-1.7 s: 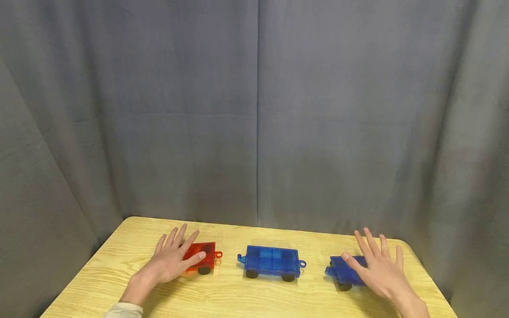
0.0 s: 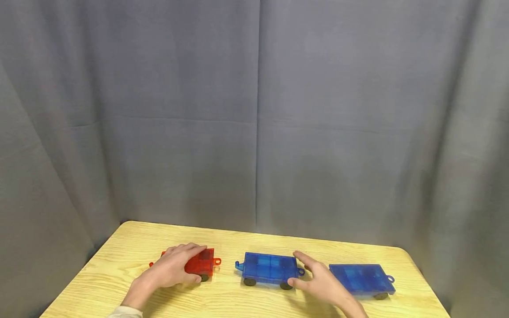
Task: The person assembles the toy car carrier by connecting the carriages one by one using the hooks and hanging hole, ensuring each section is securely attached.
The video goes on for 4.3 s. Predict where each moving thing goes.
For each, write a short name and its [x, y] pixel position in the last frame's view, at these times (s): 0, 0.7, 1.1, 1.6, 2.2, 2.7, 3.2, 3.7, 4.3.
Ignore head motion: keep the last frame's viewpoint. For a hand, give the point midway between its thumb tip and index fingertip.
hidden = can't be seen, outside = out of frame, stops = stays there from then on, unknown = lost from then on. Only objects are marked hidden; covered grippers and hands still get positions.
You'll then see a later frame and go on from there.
red toy carriage: hidden [189, 261] [199, 263] [204, 262] [204, 262] stops

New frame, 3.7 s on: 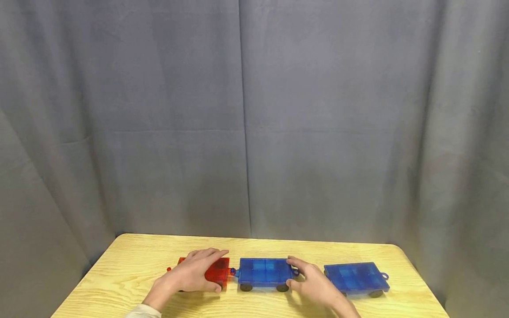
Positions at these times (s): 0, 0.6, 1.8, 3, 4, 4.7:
blue toy carriage: [355, 278] [355, 278] [357, 278] [347, 278] [333, 278] hidden
left hand: [228, 262] [247, 253] [281, 267] [281, 269] stops
right hand: [284, 263] [304, 251] [345, 271] [338, 273] [324, 273] unknown

